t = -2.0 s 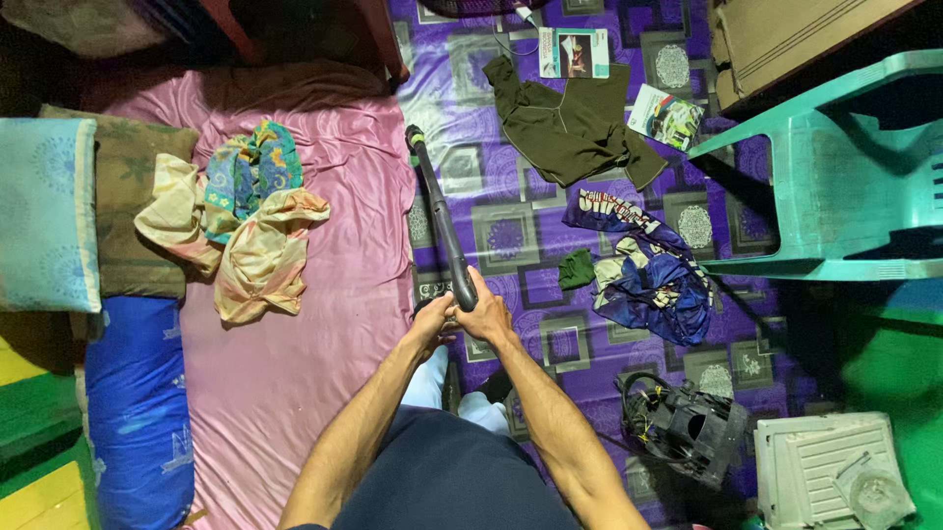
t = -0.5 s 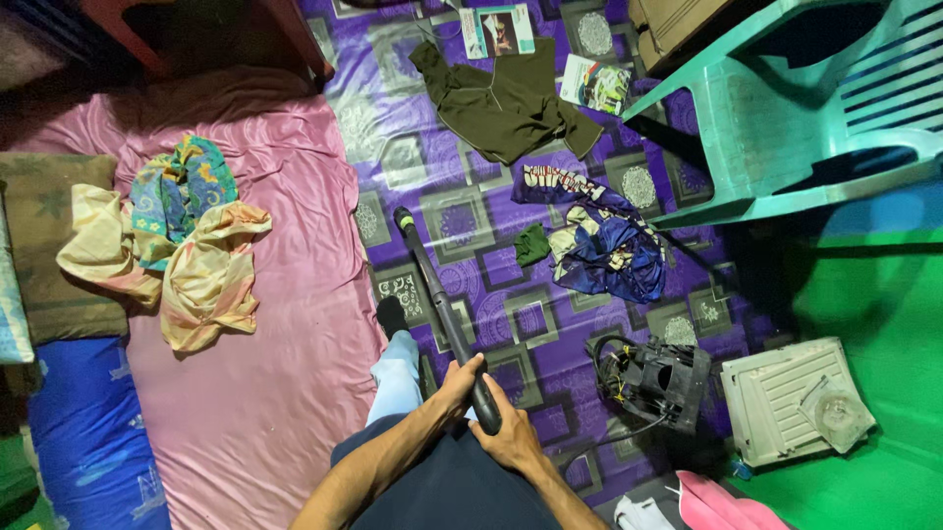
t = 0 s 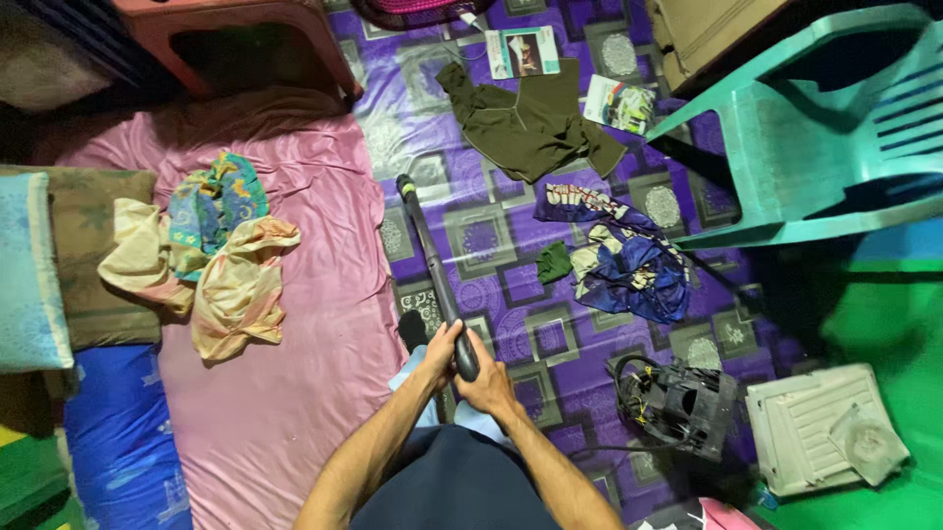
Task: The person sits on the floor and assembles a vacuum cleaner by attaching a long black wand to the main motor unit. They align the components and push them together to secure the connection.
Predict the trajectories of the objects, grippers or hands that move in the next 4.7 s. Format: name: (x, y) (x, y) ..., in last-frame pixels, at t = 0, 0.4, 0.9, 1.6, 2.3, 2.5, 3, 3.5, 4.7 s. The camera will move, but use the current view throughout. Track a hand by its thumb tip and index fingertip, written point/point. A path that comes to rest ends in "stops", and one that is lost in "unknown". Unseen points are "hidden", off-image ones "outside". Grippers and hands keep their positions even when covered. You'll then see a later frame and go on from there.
long black wand with handle and green ring: (438, 275) (437, 241) (440, 261) (473, 329) (439, 284) (426, 260) (409, 207) (425, 242) (501, 368)
left hand: (460, 321)/(463, 325) (444, 312)/(452, 310) (453, 306)/(469, 311) (496, 360)/(503, 372) (465, 318)/(472, 332) (445, 299)/(455, 311) (418, 284)/(425, 282) (439, 287)/(446, 300) (522, 375)/(510, 372)
right hand: (456, 373)/(471, 326) (453, 326)/(469, 282) (463, 352)/(475, 305) (498, 439)/(513, 383) (455, 383)/(475, 334) (440, 349)/(457, 303) (430, 293)/(442, 246) (444, 331)/(457, 282) (523, 482)/(539, 413)

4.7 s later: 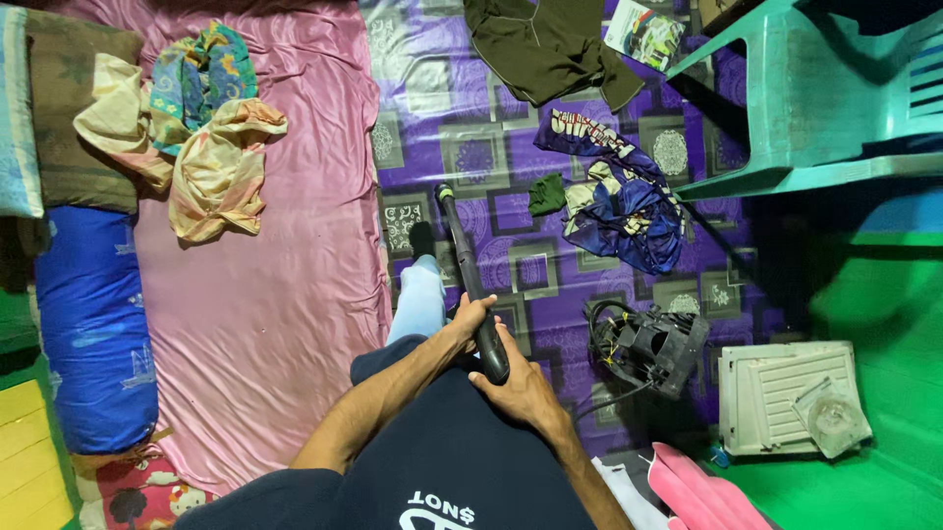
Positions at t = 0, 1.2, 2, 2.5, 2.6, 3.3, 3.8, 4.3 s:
long black wand with handle and green ring: (471, 280) (430, 173) (425, 123) (449, 185) (454, 198) (427, 138) (421, 102) (427, 140)
left hand: (494, 297)/(483, 294) (466, 216)/(451, 211) (451, 162)/(442, 161) (484, 232)/(465, 222) (489, 244)/(470, 233) (459, 188)/(442, 186) (446, 154)/(444, 162) (451, 174)/(446, 177)
right hand: (474, 378)/(501, 319) (422, 261)/(456, 213) (420, 206)/(450, 161) (449, 273)/(480, 226) (456, 287)/(486, 243) (431, 219)/(454, 171) (429, 186)/(449, 143) (434, 223)/(459, 175)

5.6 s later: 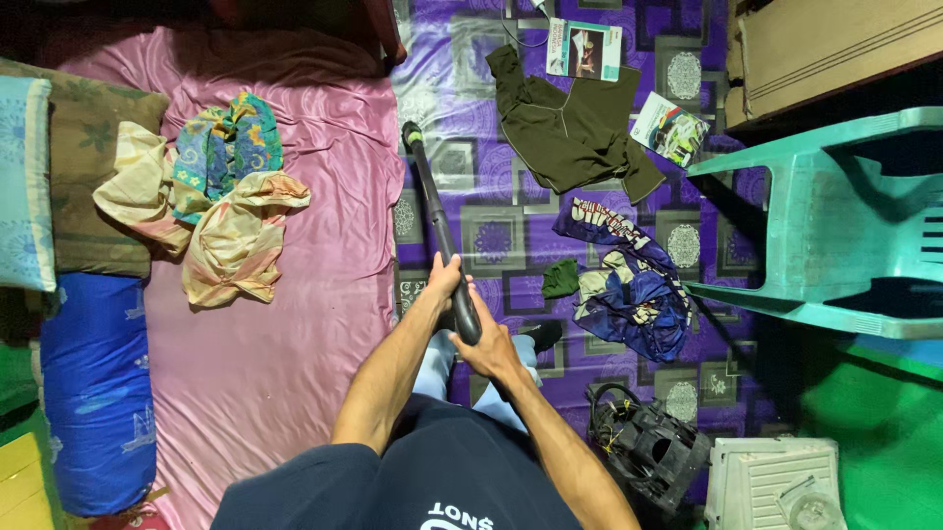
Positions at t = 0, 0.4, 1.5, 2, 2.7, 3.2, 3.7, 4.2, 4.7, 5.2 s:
long black wand with handle and green ring: (441, 228) (435, 211) (452, 303) (478, 365) (515, 396) (519, 366) (509, 319) (506, 282) (516, 316) (539, 396)
left hand: (460, 252)/(454, 250) (456, 248)/(440, 243) (471, 304)/(476, 317) (488, 359)/(498, 377) (532, 411)/(519, 405) (531, 389)/(520, 382) (515, 343)/(508, 332) (492, 315)/(499, 326) (508, 322)/(519, 333) (557, 414)/(540, 405)
right hand: (452, 339)/(474, 283) (449, 321)/(468, 269) (470, 418)/(487, 351) (497, 489)/(512, 420) (533, 522)/(555, 456) (531, 492)/(553, 434) (512, 439)/(539, 385) (501, 377)/(524, 327) (523, 426)/(540, 366) (554, 525)/(580, 461)

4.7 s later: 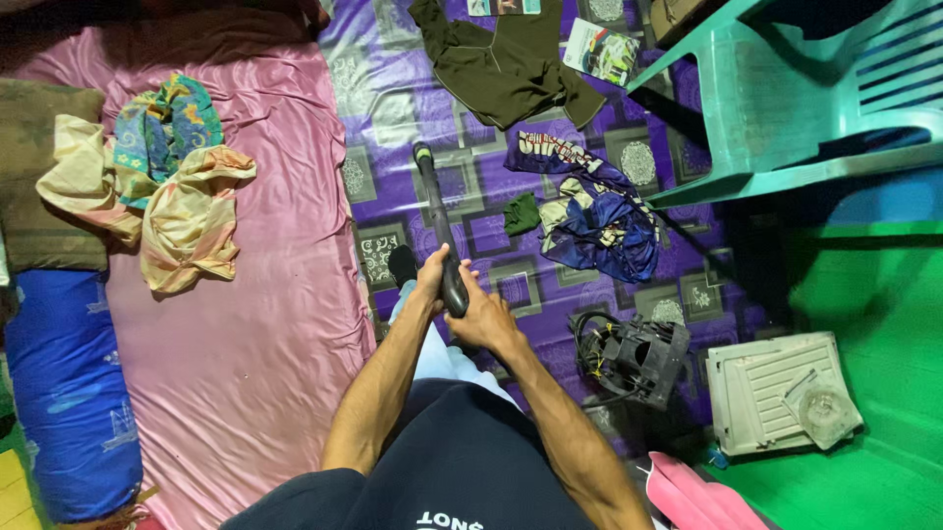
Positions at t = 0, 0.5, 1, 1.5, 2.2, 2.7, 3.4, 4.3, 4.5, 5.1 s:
long black wand with handle and green ring: (441, 227) (476, 302) (474, 291) (447, 245) (400, 167) (372, 139) (412, 182) (505, 296) (517, 313) (561, 393)
left hand: (444, 244)/(461, 257) (506, 327)/(490, 322) (505, 322)/(484, 308) (476, 275)/(461, 270) (430, 206)/(419, 205) (402, 185)/(385, 185) (440, 219)/(430, 220) (524, 310)/(512, 310) (535, 325)/(523, 327) (570, 398)/(558, 395)
right hand: (449, 321)/(462, 262) (491, 411)/(512, 348) (488, 401)/(511, 342) (457, 344)/(481, 292) (395, 251)/(425, 202) (373, 223)/(395, 174) (423, 267)/(443, 214) (545, 394)/(549, 331) (556, 414)/(561, 349) (602, 517)/(604, 441)

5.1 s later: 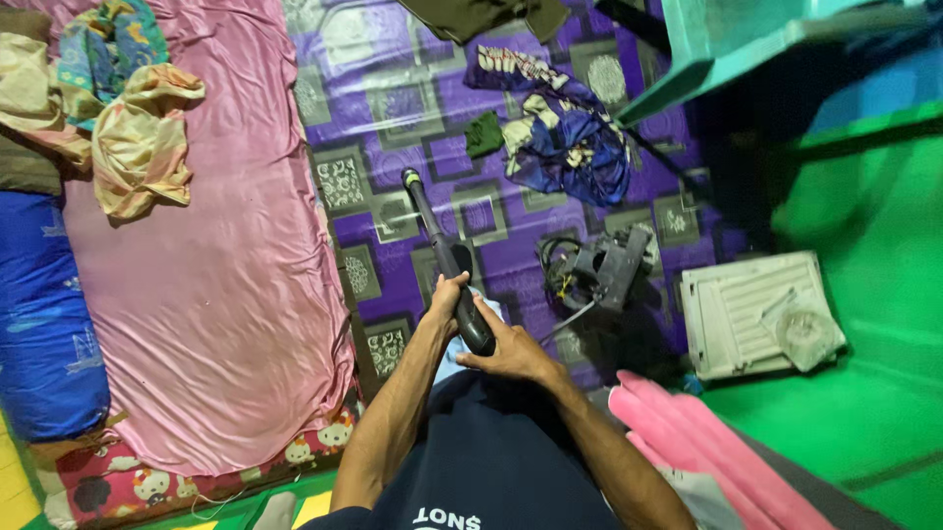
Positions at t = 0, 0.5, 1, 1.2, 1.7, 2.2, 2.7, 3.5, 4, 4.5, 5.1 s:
long black wand with handle and green ring: (446, 259) (473, 298) (521, 279) (528, 272) (530, 262) (506, 268) (435, 266) (365, 172) (371, 152) (363, 161) (320, 153)
black motor unit: (601, 271) (601, 271) (601, 272) (597, 275) (596, 275) (583, 255) (536, 214) (515, 210) (521, 239) (491, 236) (475, 231)
left hand: (467, 273)/(458, 275) (487, 298)/(476, 299) (541, 303)/(523, 292) (551, 297)/(524, 279) (559, 291)/(520, 278) (535, 290)/(501, 274) (460, 287)/(439, 271) (381, 196)/(370, 186) (381, 173)/(374, 162) (373, 178)/(366, 168) (335, 166)/(329, 166)
right hand: (465, 362)/(483, 300) (574, 287)/(567, 288) (618, 273)/(633, 274) (609, 272)/(628, 274) (602, 282)/(610, 279) (594, 267)/(603, 261) (541, 229)/(554, 210) (523, 210)/(537, 212) (529, 246)/(535, 245) (494, 233)/(514, 234) (363, 163)/(372, 162)

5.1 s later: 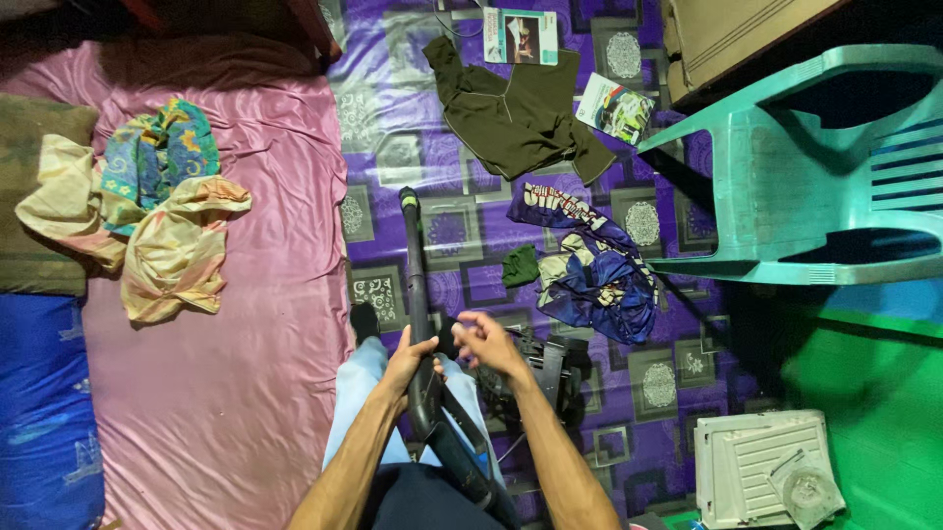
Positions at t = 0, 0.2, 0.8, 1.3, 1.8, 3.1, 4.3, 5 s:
long black wand with handle and green ring: (420, 321) (414, 314) (412, 286) (399, 251) (401, 224) (398, 267) (399, 233) (386, 165)
left hand: (436, 340)/(426, 333) (433, 326)/(424, 322) (427, 321)/(411, 308) (408, 280)/(413, 281) (399, 254)/(427, 267) (417, 280)/(428, 298) (421, 274)/(420, 276) (384, 251)/(392, 255)
right hand: (459, 332)/(460, 320) (429, 382)/(442, 349) (391, 407)/(421, 347) (373, 355)/(403, 300) (380, 324)/(405, 272) (381, 376)/(412, 320) (386, 334)/(421, 289) (393, 256)/(414, 208)

